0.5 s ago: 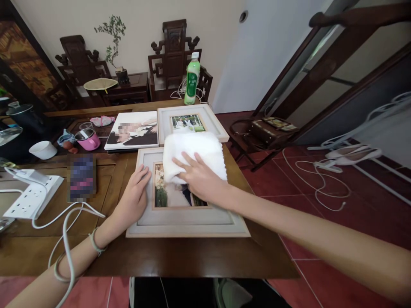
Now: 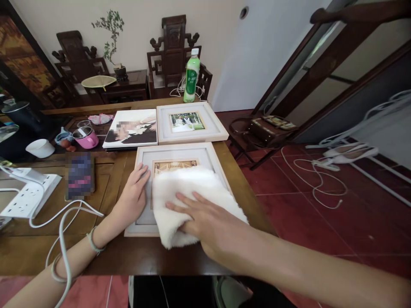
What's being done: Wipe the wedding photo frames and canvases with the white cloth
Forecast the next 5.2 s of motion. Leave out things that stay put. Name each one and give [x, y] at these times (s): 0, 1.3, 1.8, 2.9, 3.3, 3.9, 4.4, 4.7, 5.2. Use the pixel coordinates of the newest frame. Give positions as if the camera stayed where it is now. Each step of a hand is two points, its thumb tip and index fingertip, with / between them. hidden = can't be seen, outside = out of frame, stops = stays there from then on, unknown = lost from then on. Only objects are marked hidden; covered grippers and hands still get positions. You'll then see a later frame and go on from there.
white fluffy cloth: [193, 204] [184, 159] [189, 196] [211, 201] [181, 210] [240, 203] [187, 207] [230, 206] [220, 158]
right hand: [204, 233]/[180, 234] [175, 181]/[168, 182] [194, 229]/[177, 228] [195, 234]/[186, 236] [177, 253]/[163, 245] [243, 240]/[228, 244] [185, 251]/[172, 243] [220, 239]/[212, 246] [230, 178]/[210, 187]

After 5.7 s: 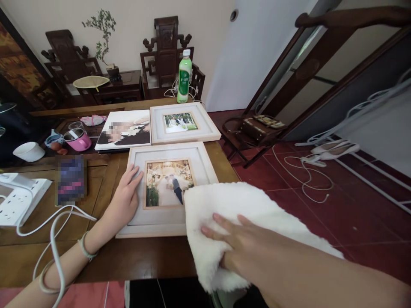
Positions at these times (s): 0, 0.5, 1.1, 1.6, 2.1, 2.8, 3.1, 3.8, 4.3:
white fluffy cloth: [247, 231] [209, 151] [172, 149] [215, 160] [215, 170] [225, 203] [223, 220] [201, 173] [199, 184]
right hand: [219, 259]/[218, 270] [213, 171]/[193, 172] [175, 167]/[163, 170] [221, 179]/[200, 183] [215, 194]/[192, 190] [222, 239]/[198, 236] [208, 250]/[189, 247] [193, 195]/[180, 195] [202, 212]/[177, 208]

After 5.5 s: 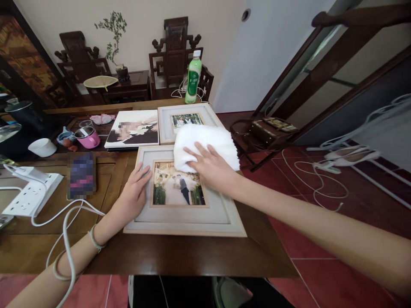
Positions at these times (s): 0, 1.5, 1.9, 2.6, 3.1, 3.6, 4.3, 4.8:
white fluffy cloth: [205, 149] [197, 214] [188, 154] [192, 198] [182, 174] [194, 176] [172, 189] [228, 202]
left hand: [141, 186]/[154, 172] [143, 185]/[153, 170] [142, 184]/[152, 170] [142, 184]/[153, 170] [143, 184]/[153, 169] [144, 185]/[153, 170] [141, 179]/[148, 164] [144, 182]/[152, 171]
right hand: [204, 171]/[186, 164] [202, 258]/[174, 244] [190, 174]/[173, 174] [198, 229]/[173, 226] [173, 199]/[165, 200] [196, 196]/[178, 197] [161, 220]/[153, 218] [210, 231]/[201, 234]

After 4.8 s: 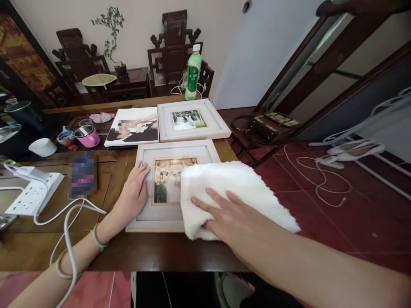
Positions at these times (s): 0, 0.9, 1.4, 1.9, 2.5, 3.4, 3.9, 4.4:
white fluffy cloth: [230, 199] [237, 200] [221, 156] [229, 204] [159, 148] [226, 175] [223, 130] [237, 203]
right hand: [211, 228]/[202, 231] [243, 229]/[221, 244] [230, 175]/[210, 183] [249, 232]/[219, 245] [159, 162]/[145, 165] [228, 201]/[206, 204] [223, 160]/[204, 164] [227, 226]/[210, 227]

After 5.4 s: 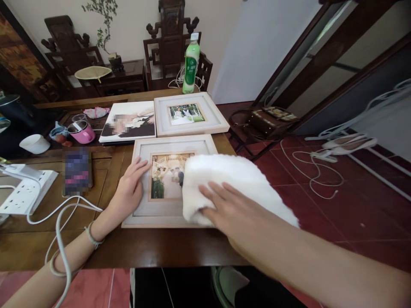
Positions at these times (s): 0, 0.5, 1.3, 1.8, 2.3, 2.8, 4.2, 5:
white fluffy cloth: [231, 190] [213, 159] [223, 212] [201, 143] [209, 204] [200, 145] [183, 186] [189, 155]
right hand: [220, 220]/[203, 212] [217, 181]/[190, 175] [202, 239]/[194, 232] [202, 163]/[183, 160] [193, 226]/[185, 226] [196, 166]/[184, 165] [189, 224]/[168, 213] [196, 173]/[176, 175]

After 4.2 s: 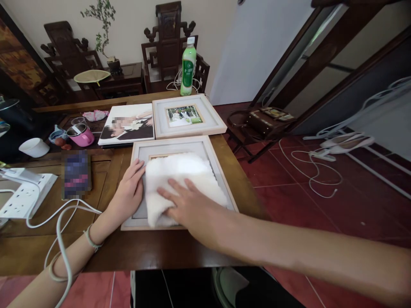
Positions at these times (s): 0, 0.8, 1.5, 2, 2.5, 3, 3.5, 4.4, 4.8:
white fluffy cloth: [181, 187] [187, 157] [194, 172] [205, 168] [218, 163] [230, 181] [218, 153] [216, 148] [226, 164]
right hand: [188, 226]/[166, 215] [194, 175]/[174, 177] [212, 190]/[178, 192] [212, 192]/[191, 195] [222, 184]/[193, 182] [230, 210]/[209, 210] [219, 170]/[201, 175] [220, 165]/[196, 163] [227, 187]/[205, 187]

